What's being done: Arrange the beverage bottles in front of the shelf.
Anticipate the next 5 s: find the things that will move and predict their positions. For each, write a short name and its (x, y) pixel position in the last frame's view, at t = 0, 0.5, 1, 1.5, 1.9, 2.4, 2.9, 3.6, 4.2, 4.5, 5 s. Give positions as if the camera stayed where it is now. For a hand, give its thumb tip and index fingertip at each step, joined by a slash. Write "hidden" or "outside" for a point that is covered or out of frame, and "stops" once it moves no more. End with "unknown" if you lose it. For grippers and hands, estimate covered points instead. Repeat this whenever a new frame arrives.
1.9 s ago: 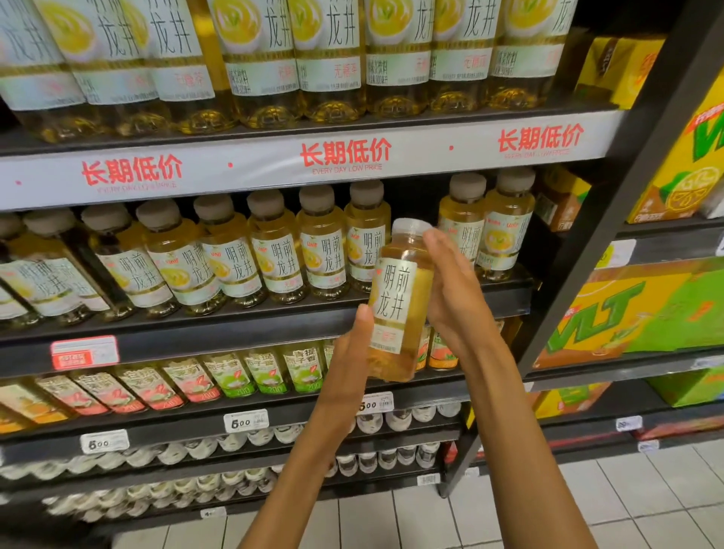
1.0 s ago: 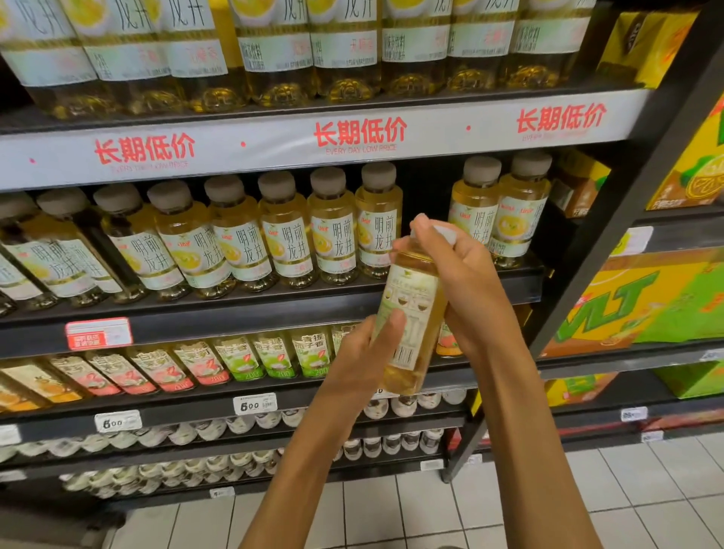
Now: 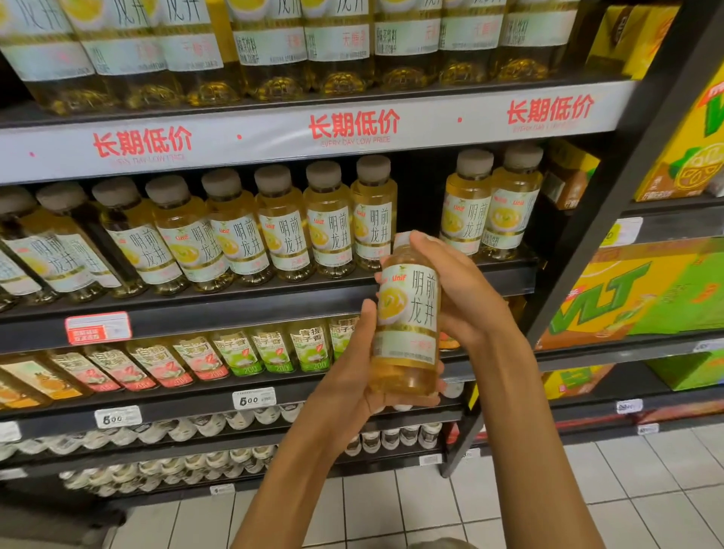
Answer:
green tea bottle with white cap: (407, 319) (414, 323) (417, 275) (427, 228) (424, 218) (429, 204) (428, 198) (422, 194) stops
green tea bottle with white cap: (373, 213) (373, 213) (373, 213) (373, 213) (373, 213) (373, 213) (373, 213) (368, 229) (386, 295) (376, 298) (382, 301)
left hand: (378, 304)/(434, 333) (428, 334)/(427, 331) (431, 319)/(409, 274) (431, 272)/(393, 240) (432, 265)/(397, 239) (434, 257)/(399, 228) (405, 267)/(393, 236) (380, 285)/(356, 247) (376, 288)/(401, 302) (345, 288)/(390, 302) (349, 292)/(390, 303)
right hand: (406, 234)/(389, 241) (407, 246)/(398, 253) (409, 239)/(409, 200) (426, 215)/(448, 182) (421, 201)/(443, 173) (432, 219)/(451, 186) (431, 208)/(451, 179) (350, 222)/(360, 190) (399, 203)/(375, 200) (391, 206)/(365, 211) (400, 202)/(374, 209)

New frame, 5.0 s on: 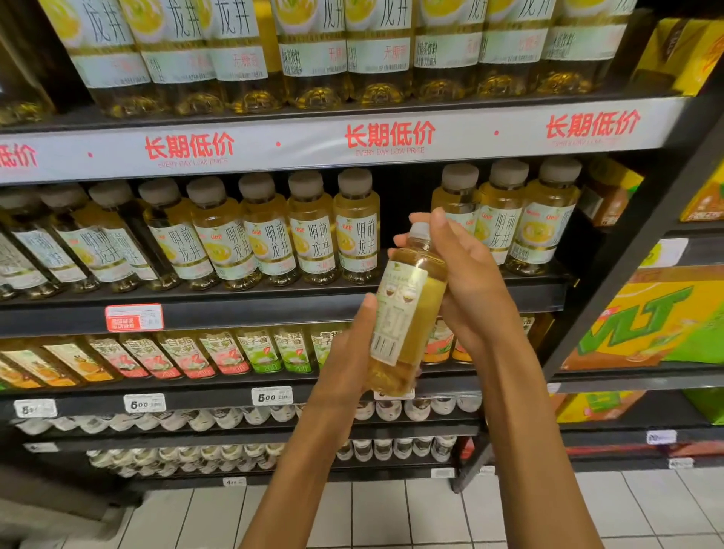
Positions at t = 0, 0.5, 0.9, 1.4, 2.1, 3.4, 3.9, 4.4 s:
green tea bottle with white cap: (406, 310) (422, 326) (420, 329) (418, 300) (424, 289) (407, 233) (406, 222) (408, 206)
left hand: (374, 299)/(414, 313) (408, 311)/(446, 344) (397, 314)/(470, 349) (442, 343)/(428, 304) (411, 325)/(421, 302) (413, 279)/(386, 265) (404, 279)/(387, 251) (360, 285)/(338, 257)
right hand: (431, 213)/(404, 218) (438, 227)/(414, 236) (413, 257)/(387, 277) (427, 236)/(419, 212) (406, 261)/(414, 187) (400, 231)/(426, 199) (414, 228)/(427, 205) (336, 203)/(358, 208)

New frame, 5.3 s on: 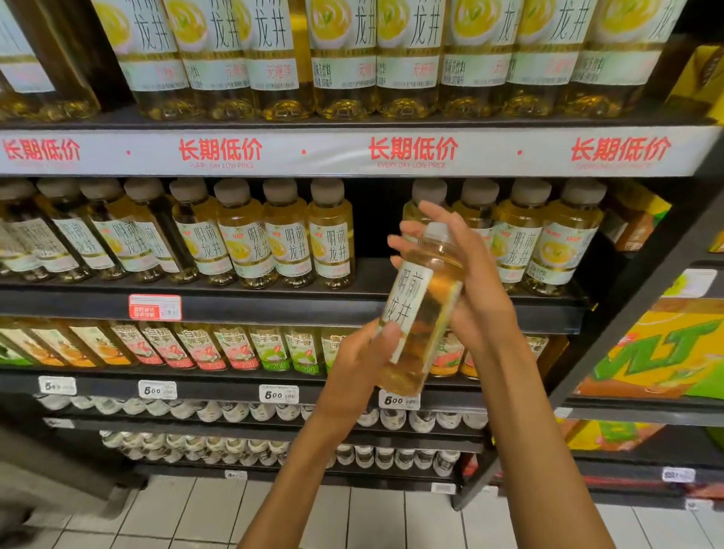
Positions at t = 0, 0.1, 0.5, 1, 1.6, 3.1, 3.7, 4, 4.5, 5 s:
green tea bottle with white cap: (420, 310) (419, 323) (435, 340) (441, 342) (332, 351) (296, 273) (321, 227) (328, 216) (296, 216) (296, 216)
left hand: (409, 324)/(422, 324) (397, 321)/(428, 328) (400, 319)/(449, 333) (409, 322)/(446, 332) (325, 317)/(387, 362) (383, 329)/(360, 290) (383, 289)/(352, 266) (379, 289)/(356, 263) (348, 289)/(335, 259) (338, 297)/(312, 262)
right hand: (442, 216)/(420, 204) (444, 228)/(418, 218) (432, 240)/(412, 238) (434, 228)/(419, 233) (366, 272)/(336, 298) (336, 283)/(361, 213) (370, 238)/(400, 200) (382, 238)/(390, 219) (344, 210)/(352, 199) (294, 226)/(312, 200)

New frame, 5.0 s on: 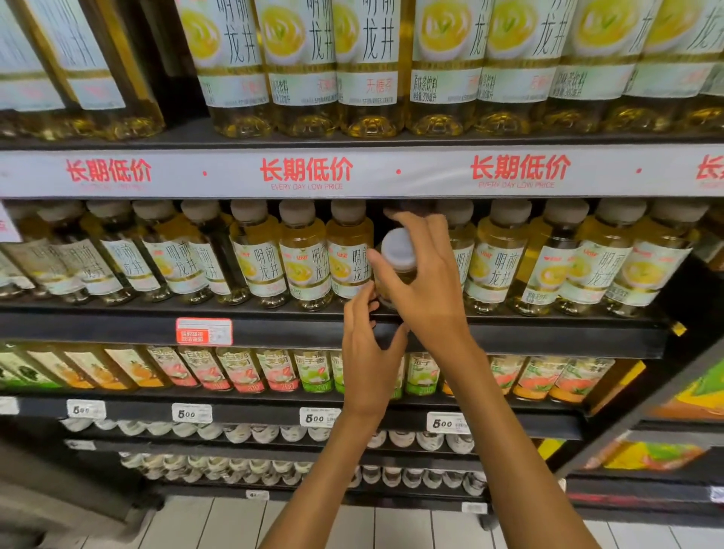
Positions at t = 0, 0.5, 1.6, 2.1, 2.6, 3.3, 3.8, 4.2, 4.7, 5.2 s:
green tea bottle with white cap: (396, 269) (419, 305) (421, 361) (422, 368) (426, 344) (431, 342) (426, 328) (410, 288) (399, 270) (400, 261)
left hand: (406, 322)/(375, 284) (406, 337)/(414, 319) (397, 347)/(481, 414) (416, 387)/(458, 402) (452, 424)/(436, 346) (425, 388)/(425, 339) (425, 353)/(418, 333) (416, 330)/(393, 299) (409, 307)/(378, 288) (404, 315)/(380, 291)
right hand: (371, 249)/(388, 220) (468, 224)/(438, 213) (424, 275)/(402, 289) (438, 275)/(412, 276) (416, 374)/(407, 265) (444, 281)/(422, 259) (447, 259)/(440, 237) (408, 263)/(418, 213) (398, 248)/(417, 216) (401, 253)/(425, 227)

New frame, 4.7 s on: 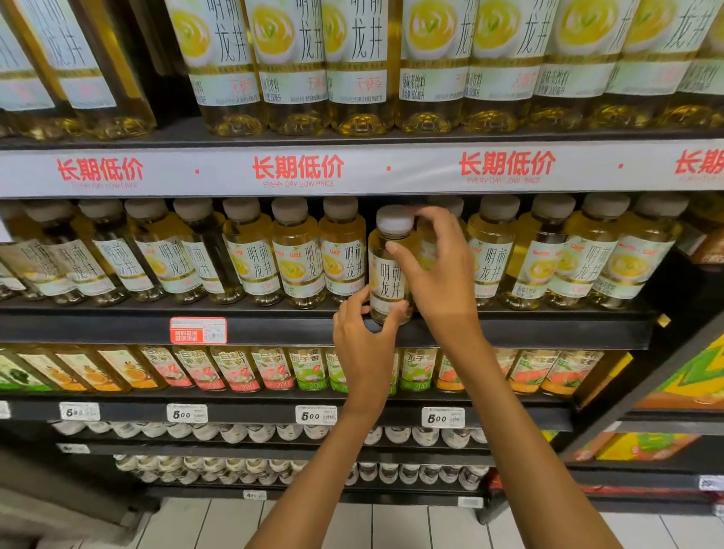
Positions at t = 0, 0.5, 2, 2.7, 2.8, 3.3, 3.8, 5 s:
green tea bottle with white cap: (391, 266) (393, 257) (390, 240) stops
green tea bottle with white cap: (343, 251) (343, 251) (286, 308) (220, 393) (230, 396) (248, 386) (290, 383) (290, 360)
left hand: (402, 303)/(372, 284) (397, 310)/(373, 288) (291, 331)/(302, 313) (205, 360)/(285, 405) (214, 364)/(293, 412) (231, 353)/(300, 393) (256, 370)/(322, 398) (323, 422)/(316, 338)
right hand: (390, 244)/(408, 212) (394, 249)/(417, 223) (279, 248)/(301, 213) (254, 280)/(237, 269) (260, 283)/(240, 273) (266, 272)/(260, 265) (310, 289)/(281, 313) (269, 345)/(270, 282)

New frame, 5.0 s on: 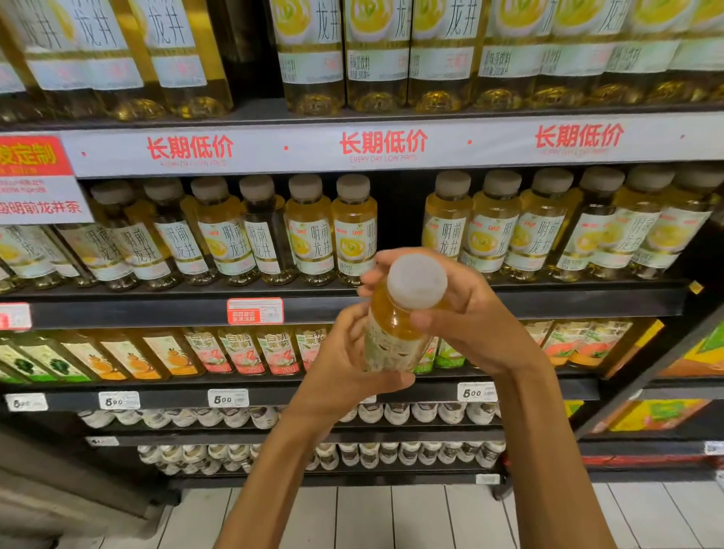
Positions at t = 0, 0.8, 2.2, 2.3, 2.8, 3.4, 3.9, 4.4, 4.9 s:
green tea bottle with white cap: (404, 317) (382, 287) (399, 228) (400, 227) (403, 198) stops
green tea bottle with white cap: (355, 229) (355, 229) (355, 229) (355, 229) (349, 229) (358, 246) (393, 293) (400, 315) (320, 314)
left hand: (412, 381)/(391, 308) (404, 330)/(384, 297) (401, 275)/(382, 253) (398, 277)/(381, 251) (351, 283)/(334, 255) (370, 288)/(337, 253) (368, 297)/(398, 293) (360, 297)/(426, 321) (291, 297)/(354, 317)
right hand: (398, 299)/(373, 248) (379, 251)/(388, 198) (405, 236)/(420, 209) (405, 235)/(420, 212) (339, 213)/(365, 210) (355, 221)/(361, 196) (397, 205)/(375, 211) (410, 216)/(360, 226) (328, 218)/(304, 231)

